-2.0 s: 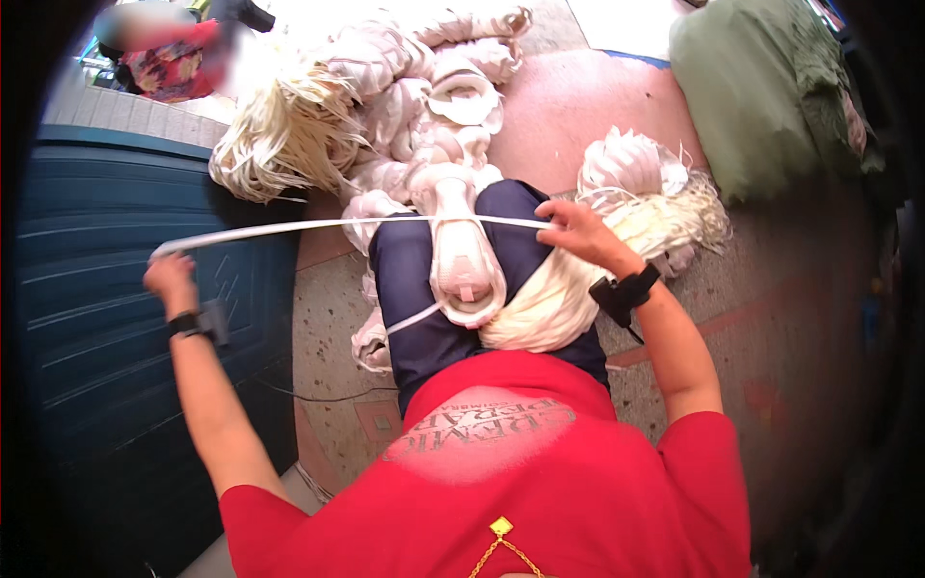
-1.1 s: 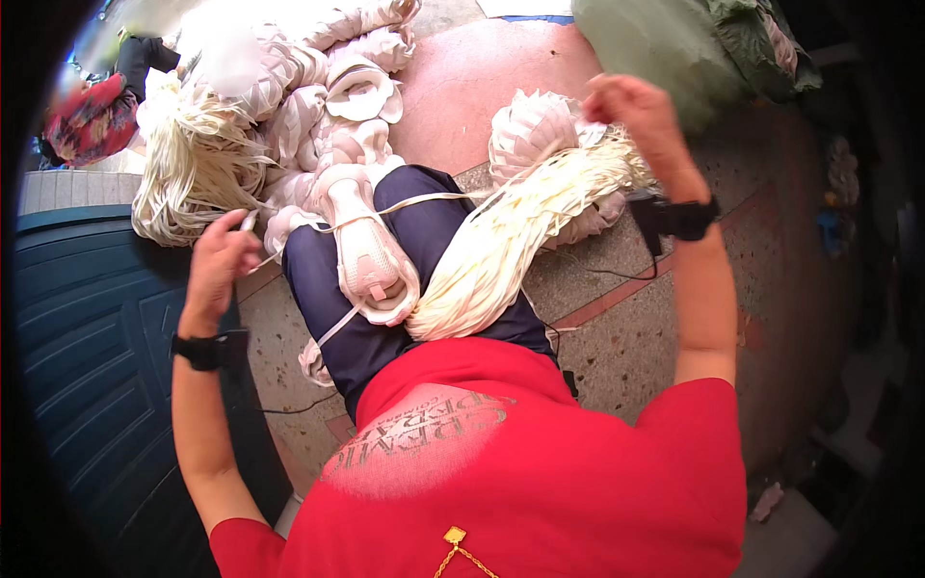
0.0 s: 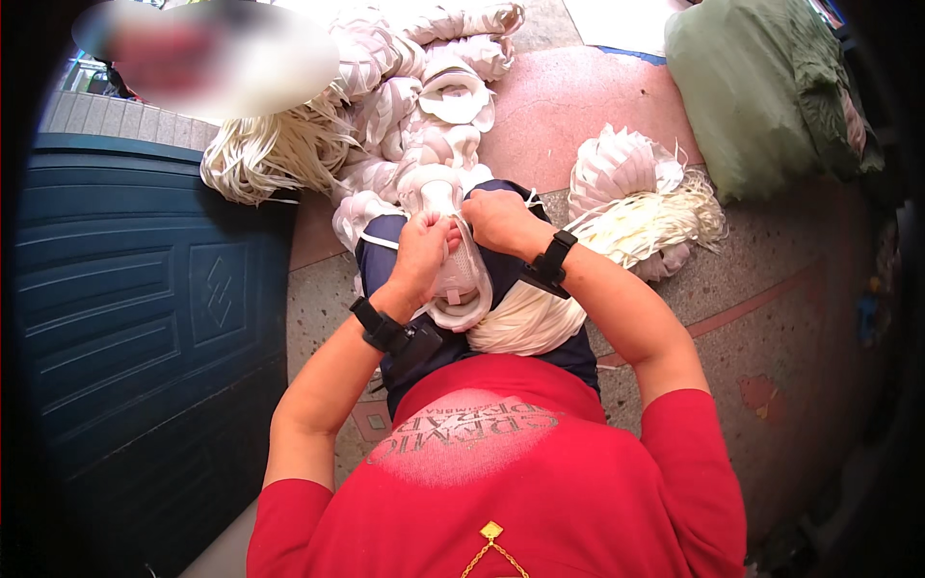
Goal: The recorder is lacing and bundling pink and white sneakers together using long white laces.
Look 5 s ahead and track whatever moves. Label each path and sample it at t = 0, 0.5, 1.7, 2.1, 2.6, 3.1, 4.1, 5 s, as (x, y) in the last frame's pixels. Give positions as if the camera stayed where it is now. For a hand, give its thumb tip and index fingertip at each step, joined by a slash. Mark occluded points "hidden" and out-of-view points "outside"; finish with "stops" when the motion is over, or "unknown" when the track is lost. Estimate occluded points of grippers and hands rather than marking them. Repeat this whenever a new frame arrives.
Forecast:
long white shoelace: (454, 218) (452, 222) (466, 213) (434, 231) (427, 223) (430, 208) (428, 224) (448, 223)
left hand: (449, 219)/(454, 218) (437, 225)/(442, 216) (457, 228)/(454, 222) (424, 236)/(419, 236) (412, 234)/(415, 232) (420, 225)/(420, 227) (427, 235)/(425, 232) (444, 235)/(443, 232)
right hand: (474, 218)/(477, 221) (466, 233)/(478, 221) (468, 227)/(477, 227) (443, 257)/(439, 249) (441, 220)/(448, 209) (441, 208)/(453, 204) (437, 239)/(443, 238) (452, 224)/(438, 224)

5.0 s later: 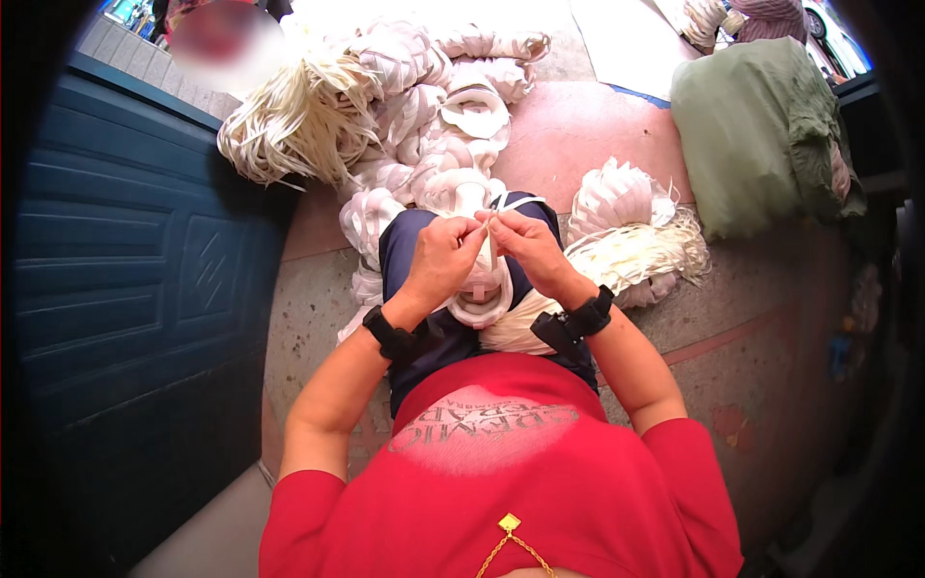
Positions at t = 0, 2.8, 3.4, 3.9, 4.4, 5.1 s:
long white shoelace: (487, 221) (489, 180) (508, 228) (533, 296) (495, 272) (481, 272)
left hand: (483, 231)/(480, 230) (486, 208)/(499, 182) (447, 209)/(457, 192) (497, 308)/(499, 300) (473, 275)/(486, 265) (494, 231)/(489, 226)

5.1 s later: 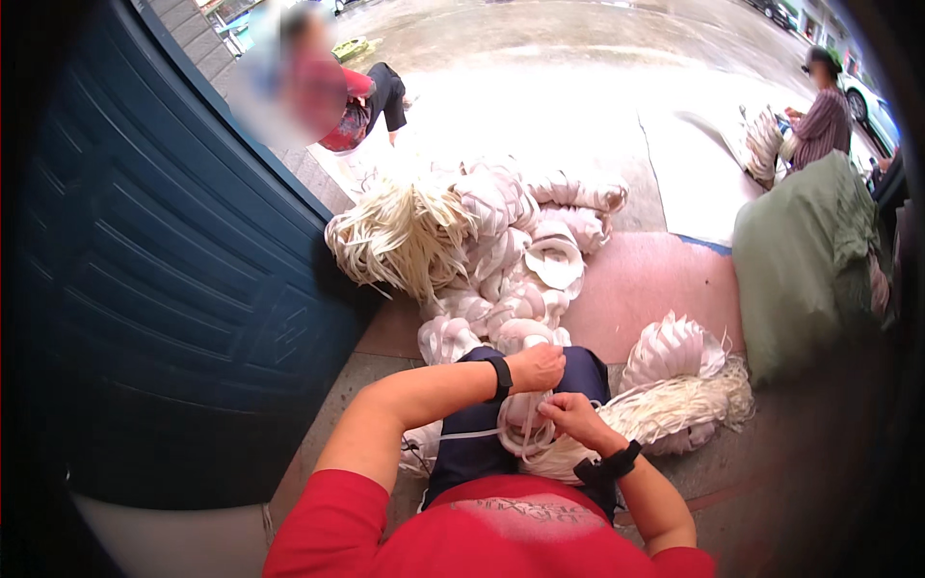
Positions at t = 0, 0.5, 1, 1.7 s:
long white shoelace: (532, 410) (531, 408) (535, 405) (572, 351)
left hand: (551, 378)/(547, 373) (547, 367)/(547, 364) (551, 367)/(547, 364) (530, 335)/(520, 336)
right hand: (542, 408)/(540, 418) (541, 408)/(540, 418) (541, 410)/(540, 420) (609, 352)/(595, 345)

